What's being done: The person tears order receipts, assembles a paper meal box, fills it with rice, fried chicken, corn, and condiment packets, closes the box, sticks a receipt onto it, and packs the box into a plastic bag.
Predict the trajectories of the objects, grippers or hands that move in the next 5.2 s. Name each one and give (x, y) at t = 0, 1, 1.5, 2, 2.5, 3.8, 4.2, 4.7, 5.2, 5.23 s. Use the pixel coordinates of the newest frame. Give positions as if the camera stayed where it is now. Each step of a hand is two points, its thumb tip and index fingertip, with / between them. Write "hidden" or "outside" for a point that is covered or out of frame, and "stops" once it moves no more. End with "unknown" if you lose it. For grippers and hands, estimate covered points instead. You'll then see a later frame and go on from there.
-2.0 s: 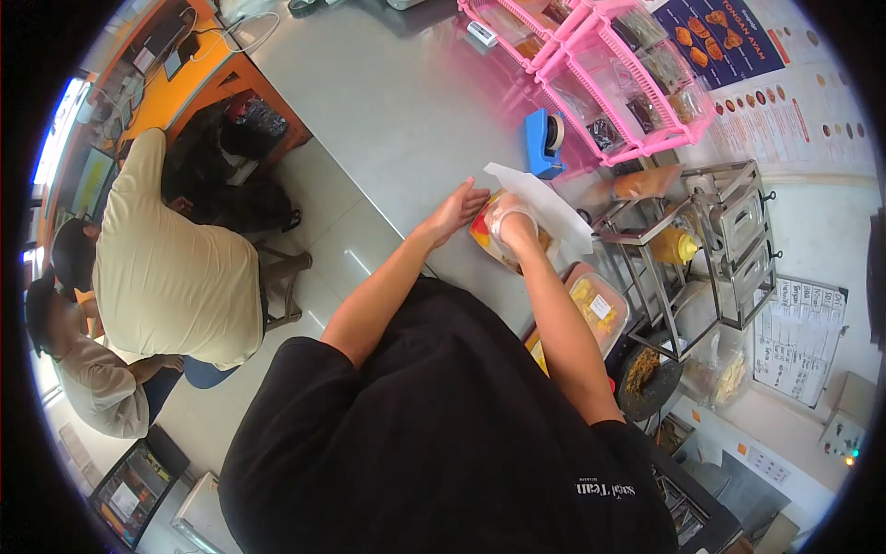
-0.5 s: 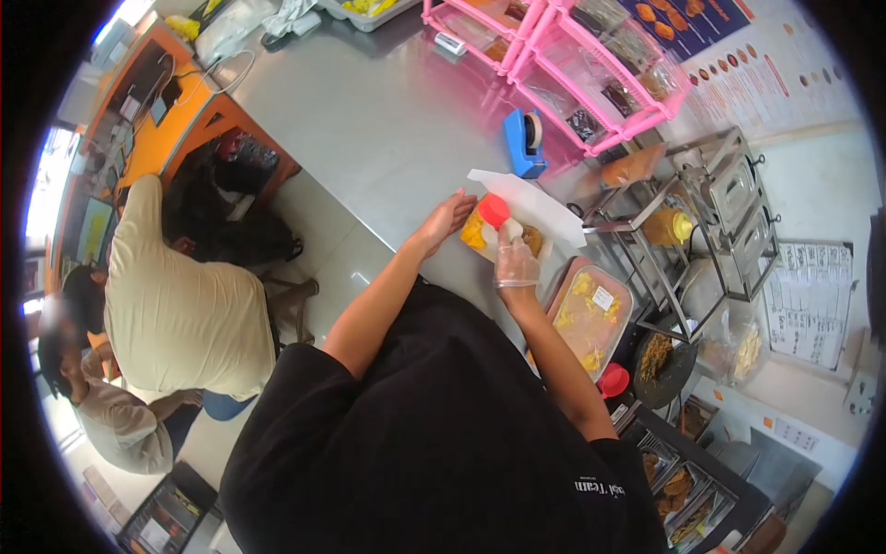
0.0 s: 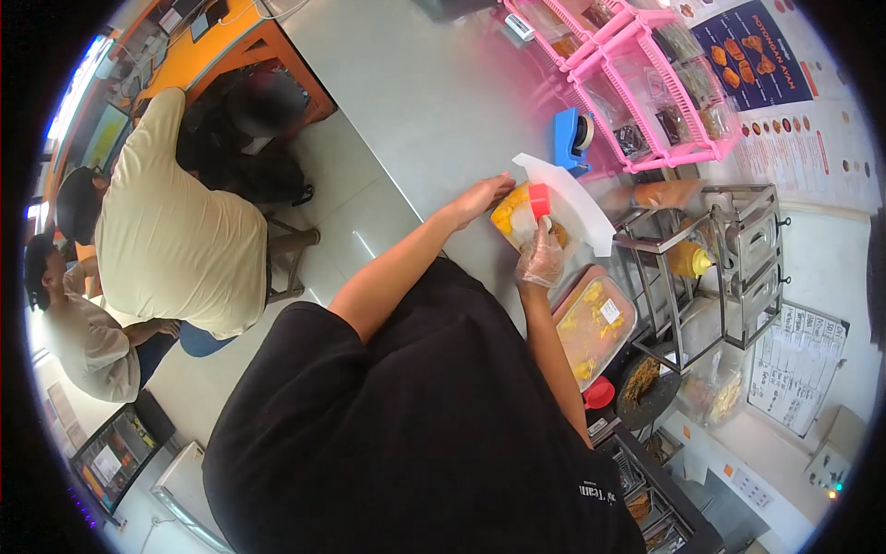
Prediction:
paper meal box with red lid: (534, 219) (535, 227) (538, 225) (538, 220) (537, 220) (538, 226) (536, 225) (517, 208) stops
small red scoop: (540, 201) (560, 367) (570, 359) stops
left hand: (506, 172)/(513, 182) (510, 189)/(508, 183) (495, 193)/(499, 195) (493, 191)/(500, 195) (493, 192)/(501, 198) (517, 199)/(521, 185) (515, 188)/(519, 183) (501, 165)/(494, 160) (445, 177)/(445, 176) (446, 183)/(445, 182)
right hand: (535, 240)/(545, 216) (568, 378)/(562, 380) (548, 261)/(551, 245) (516, 239)/(517, 238) (518, 232)/(516, 236) (533, 228)/(541, 211) (526, 233)/(533, 215) (720, 379)/(722, 371) (708, 337)/(706, 336) (706, 336)/(704, 336)

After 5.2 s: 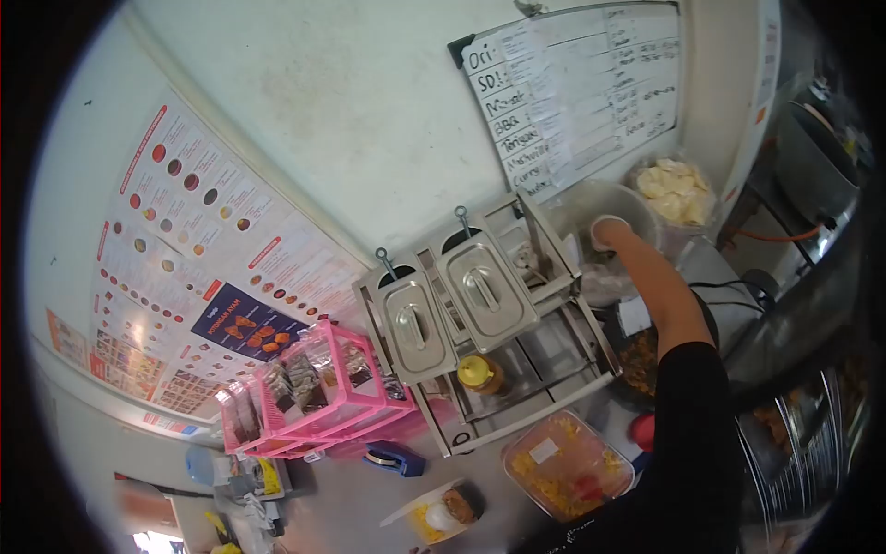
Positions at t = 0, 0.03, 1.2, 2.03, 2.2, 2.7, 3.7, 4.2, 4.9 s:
green condiment packet: hidden hidden (584, 444) (516, 543) outside (447, 544) (427, 505) stops
clear packet of brown sauce: hidden hidden hidden hidden hidden (322, 370) (322, 370) (321, 370) (332, 342)
left hand: (412, 550)/(417, 544) (416, 551)/(420, 546) (573, 486)/(570, 457) outside/(536, 553) outside outside (407, 537)/(396, 530) (303, 437)/(295, 424) (303, 378)/(293, 364)
right hand: (601, 246)/(602, 245) (601, 247)/(603, 247) (665, 413)/(643, 424) outside outside outside/(433, 550) (427, 520)/(417, 514) (431, 515)/(426, 509) (456, 518)/(448, 508)

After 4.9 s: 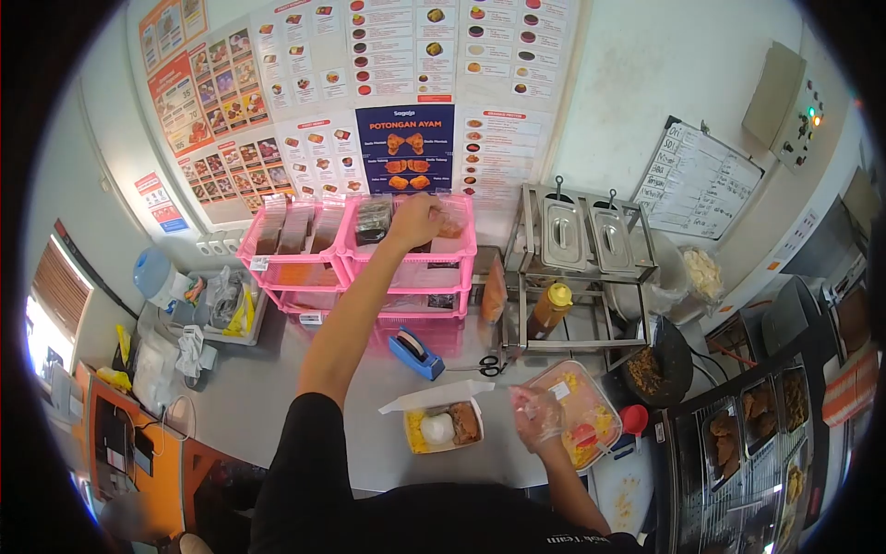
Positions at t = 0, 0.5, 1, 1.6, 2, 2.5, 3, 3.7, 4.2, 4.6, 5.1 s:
clear packet of brown sauce: (446, 219) (445, 316) (438, 369) (425, 372) (419, 381) (429, 433) (440, 441) hidden hidden hidden hidden
left hand: (442, 218)/(439, 202) (426, 303)/(429, 293) (416, 382)/(416, 368) (402, 371)/(407, 368) (399, 380)/(405, 369) (423, 435)/(413, 421) (432, 452)/(431, 445) (582, 465)/(583, 464) (647, 450)/(649, 453) (694, 274)/(691, 272) (672, 276)/(666, 262)
right hand: (516, 404)/(512, 392) (463, 317)/(456, 306) (438, 358)/(433, 351) (437, 352)/(449, 356) (418, 387)/(413, 362) (437, 438)/(436, 423) (449, 451)/(444, 443) (587, 460)/(588, 453) (685, 510)/(690, 486) unknown

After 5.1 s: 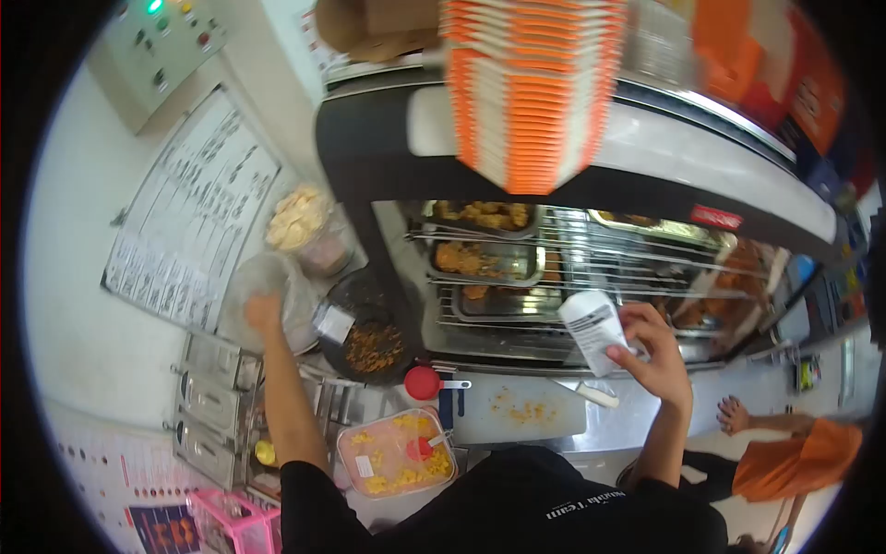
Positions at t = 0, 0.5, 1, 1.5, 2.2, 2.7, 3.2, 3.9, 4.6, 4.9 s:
white order receipt: (597, 330) (487, 314) (372, 357) outside outside stops
left hand: (271, 293)/(257, 292) (338, 423)/(330, 412) outside outside outside outside stops
right hand: (610, 357)/(624, 345) (498, 339)/(502, 333) (382, 391)/(386, 380) outside outside outside outside outside outside outside

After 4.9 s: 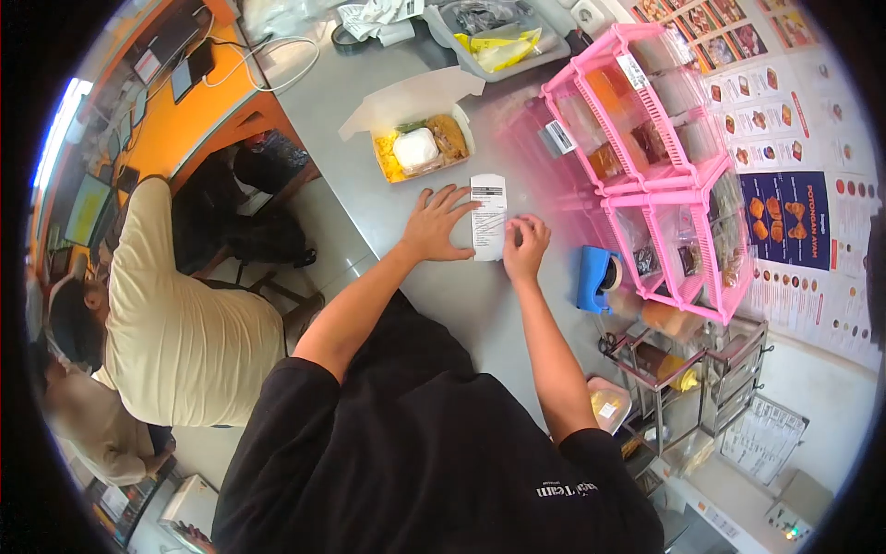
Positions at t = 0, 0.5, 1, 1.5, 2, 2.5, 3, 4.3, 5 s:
paper meal box with red lid: (419, 141) (419, 141) (419, 141) (419, 141) (419, 141) (414, 143) (408, 137) (374, 131) (370, 122)
white order receipt: (487, 217) (489, 219) (526, 132) (377, 19) (390, 11) (375, 15) stops
left hand: (469, 251)/(478, 203) (473, 256)/(472, 197) (494, 171)/(492, 174) (358, 18)/(358, 23) (364, 25)/(360, 29) (348, 28)/(345, 30) (379, 141)/(357, 117) (326, 77)/(326, 81) (312, 103)/(322, 79)
right hand: (508, 228)/(511, 224) (505, 212)/(512, 205) (526, 94)/(544, 78) outside outside (430, 121)/(461, 92) (413, 144)/(445, 131) (408, 110)/(423, 110) (407, 104)/(401, 114)

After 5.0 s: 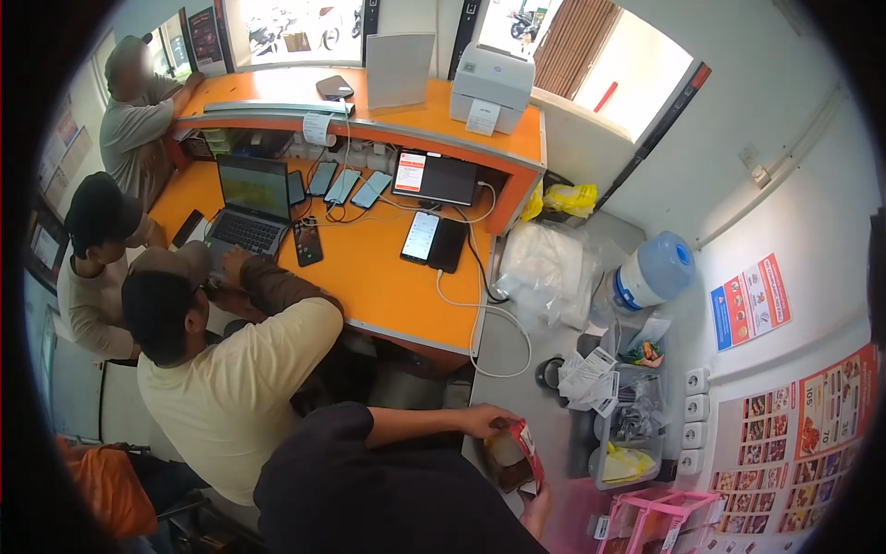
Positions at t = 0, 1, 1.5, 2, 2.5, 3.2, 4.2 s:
paper meal box with red lid: (514, 457) (514, 459) (510, 457) (522, 460) (531, 459) (522, 454) (518, 438)
left hand: (502, 433)/(521, 421) (515, 431)/(505, 434) (503, 433)/(513, 421) (492, 460)/(520, 446) (497, 460)/(523, 454) (491, 462)/(523, 453) (485, 129)/(460, 113)
right hand: (547, 479)/(537, 474) (536, 483)/(538, 476) (526, 483)/(540, 477) (502, 477)/(516, 458) (512, 478)/(522, 459) (500, 480)/(518, 460) (556, 362)/(563, 346)

